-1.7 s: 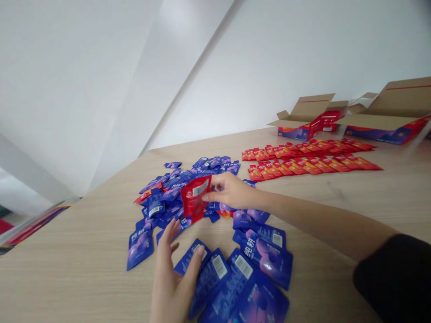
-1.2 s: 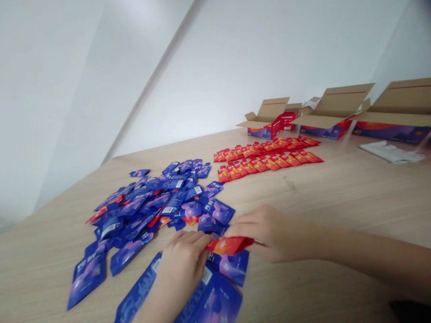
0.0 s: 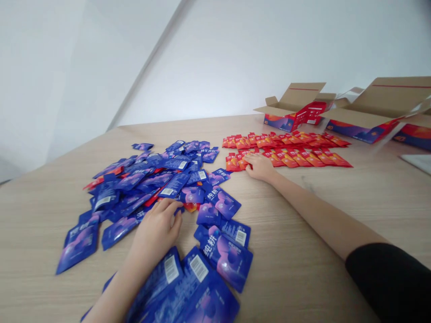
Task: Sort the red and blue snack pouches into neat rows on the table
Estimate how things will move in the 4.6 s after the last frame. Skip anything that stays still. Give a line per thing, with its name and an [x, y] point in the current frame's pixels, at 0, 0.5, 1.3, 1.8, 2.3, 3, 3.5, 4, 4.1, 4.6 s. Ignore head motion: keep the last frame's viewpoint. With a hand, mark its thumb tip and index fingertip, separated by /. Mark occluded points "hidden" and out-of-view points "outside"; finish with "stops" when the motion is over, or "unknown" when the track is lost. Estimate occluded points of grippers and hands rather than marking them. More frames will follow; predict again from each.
red snack pouch: [191, 207] [191, 207] [195, 205] [174, 194] [195, 180] [258, 159] [262, 160] hidden hidden hidden
red snack pouch: hidden hidden hidden [161, 219] [165, 213] [168, 209] [166, 210] [164, 213] [156, 217] hidden
left hand: [180, 212]/[184, 207] [182, 212]/[189, 206] [191, 210]/[195, 208] [154, 196]/[155, 201] [182, 203]/[179, 203] [163, 215]/[175, 200] [173, 219]/[170, 199] [165, 217]/[174, 210] [146, 204]/[156, 197] [132, 250]/[138, 227]
right hand: [249, 166]/[244, 159] [206, 201]/[202, 200] [201, 207]/[199, 192] [203, 197]/[194, 183] [212, 173]/[211, 174] [270, 159]/[260, 152] [266, 165]/[263, 153] [244, 183]/[236, 182] [218, 199]/[208, 203] [156, 228]/[160, 220]

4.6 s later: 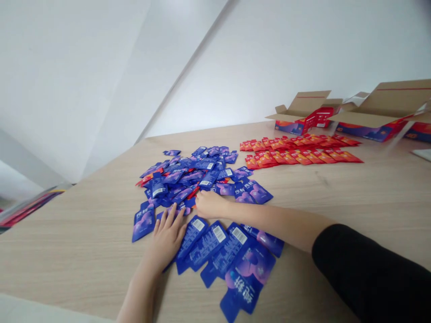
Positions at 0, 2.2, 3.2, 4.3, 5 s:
red snack pouch: hidden hidden [219, 178] [278, 157] [302, 156]
left hand: [184, 224]/[184, 209] [216, 188]/[214, 188] [213, 185]/[213, 185] [263, 161]/[261, 163] [227, 194]/[230, 189]

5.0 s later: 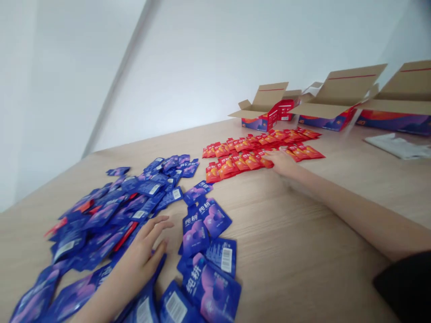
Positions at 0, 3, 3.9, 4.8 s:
left hand: [167, 240]/[175, 227] [109, 226]/[113, 224] [103, 244]/[114, 239] [307, 252]/[292, 242]
right hand: [275, 164]/[260, 158] [324, 162]/[323, 166] [203, 220]/[202, 230] [298, 213]/[300, 225]

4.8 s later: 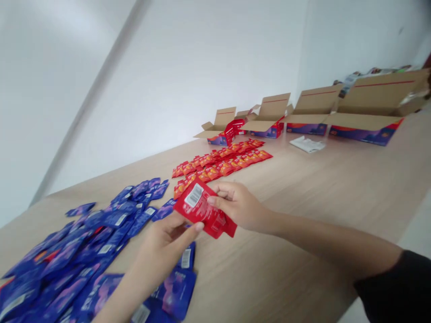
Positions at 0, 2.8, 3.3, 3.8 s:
red snack pouch: hidden [57, 258] [48, 257] [145, 243]
left hand: [206, 224]/[207, 224] [62, 257]/[62, 258] [32, 265]/[30, 275] [134, 234]/[128, 249]

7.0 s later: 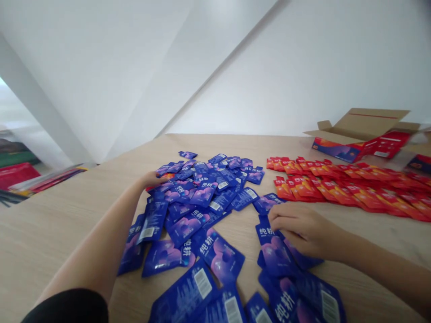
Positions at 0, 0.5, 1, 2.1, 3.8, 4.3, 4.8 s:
red snack pouch: [166, 178] [158, 172] [149, 164] [430, 256] hidden hidden hidden
red snack pouch: [150, 188] [150, 188] [150, 188] [150, 188] [150, 188] [143, 196] hidden
right hand: [281, 225]/[274, 237] [291, 228]/[288, 242] [358, 251]/[356, 267] outside [328, 207]/[312, 205] [312, 231]/[299, 232] [340, 254]/[320, 254]

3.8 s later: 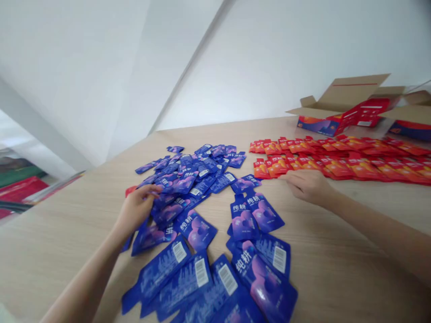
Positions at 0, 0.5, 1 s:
left hand: [158, 195]/[163, 191] [141, 192]/[134, 193] unknown
right hand: [292, 181]/[280, 181] [268, 202]/[261, 205] [282, 217]/[270, 219]

